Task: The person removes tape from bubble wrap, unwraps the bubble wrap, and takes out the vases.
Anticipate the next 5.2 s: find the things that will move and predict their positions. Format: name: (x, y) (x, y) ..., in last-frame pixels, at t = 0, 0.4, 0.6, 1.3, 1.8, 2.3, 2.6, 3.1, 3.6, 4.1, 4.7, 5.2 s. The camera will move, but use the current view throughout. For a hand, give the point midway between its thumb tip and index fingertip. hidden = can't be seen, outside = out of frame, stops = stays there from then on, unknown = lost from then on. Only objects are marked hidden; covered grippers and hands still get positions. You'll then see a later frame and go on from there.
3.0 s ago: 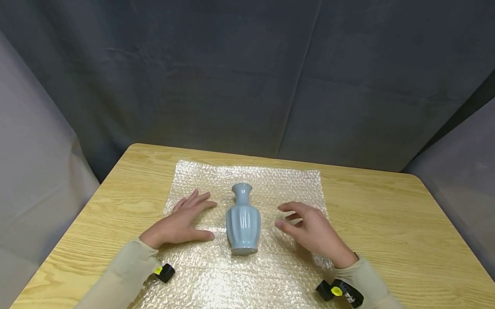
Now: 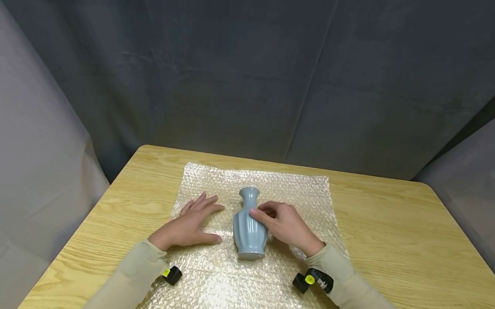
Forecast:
light blue ceramic vase: (250, 227) (250, 227) (250, 227) (250, 228) (251, 228) (253, 229) (253, 230) (256, 234) (257, 237) (259, 241) (260, 246) (259, 251)
right hand: (260, 209) (258, 209) (257, 208) (253, 207) (252, 209) (255, 211) (256, 211) (259, 214) (261, 216) (262, 221) (259, 232) (259, 245)

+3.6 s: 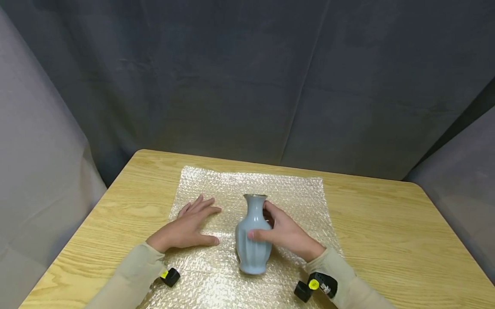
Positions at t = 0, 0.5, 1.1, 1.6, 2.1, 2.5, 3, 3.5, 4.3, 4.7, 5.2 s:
light blue ceramic vase: (254, 238) (255, 241) (257, 246) (256, 251) (255, 251) (255, 252) (255, 255) (254, 258) (257, 255) stops
right hand: (257, 217) (258, 222) (256, 233) (256, 245) (253, 246) (250, 238) (248, 244) (247, 249) (251, 249) stops

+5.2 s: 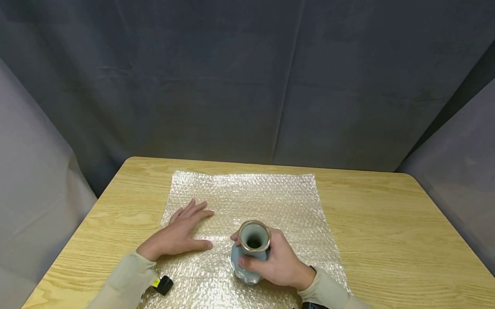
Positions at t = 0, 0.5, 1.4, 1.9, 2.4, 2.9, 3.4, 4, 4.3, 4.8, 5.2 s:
light blue ceramic vase: (251, 254) (251, 252) (253, 249) (254, 249) (255, 247) (257, 246) (258, 245) (260, 241) (262, 239) (267, 232) (269, 229)
right hand: (244, 248) (246, 247) (248, 243) (248, 243) (250, 242) (251, 241) (252, 239) (254, 233) (257, 231) (264, 224) (265, 222)

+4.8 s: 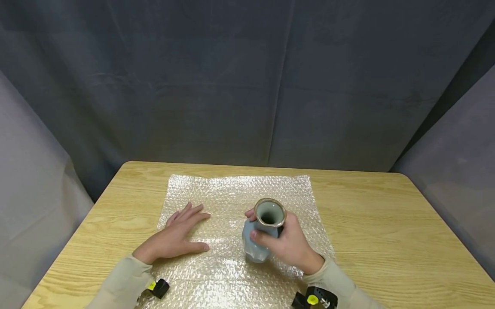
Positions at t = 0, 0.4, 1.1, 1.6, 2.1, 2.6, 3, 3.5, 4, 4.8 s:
light blue ceramic vase: (261, 233) (263, 230) (267, 226) (269, 224) (271, 221) (273, 219) (274, 218) (276, 216) (278, 215) (280, 212)
right hand: (258, 225) (260, 223) (263, 218) (265, 215) (269, 212) (270, 210) (271, 208) (273, 206) (276, 203) (278, 202)

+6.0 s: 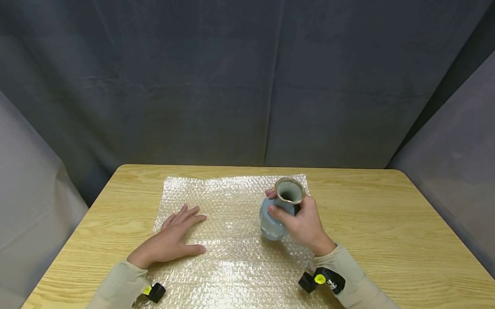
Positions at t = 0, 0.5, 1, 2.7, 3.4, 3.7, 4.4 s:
light blue ceramic vase: (278, 211) (279, 209) (282, 208) (286, 205) (287, 204) (289, 203) (291, 201)
right hand: (277, 201) (278, 199) (279, 197) (284, 194) (285, 192) (286, 191) (288, 189)

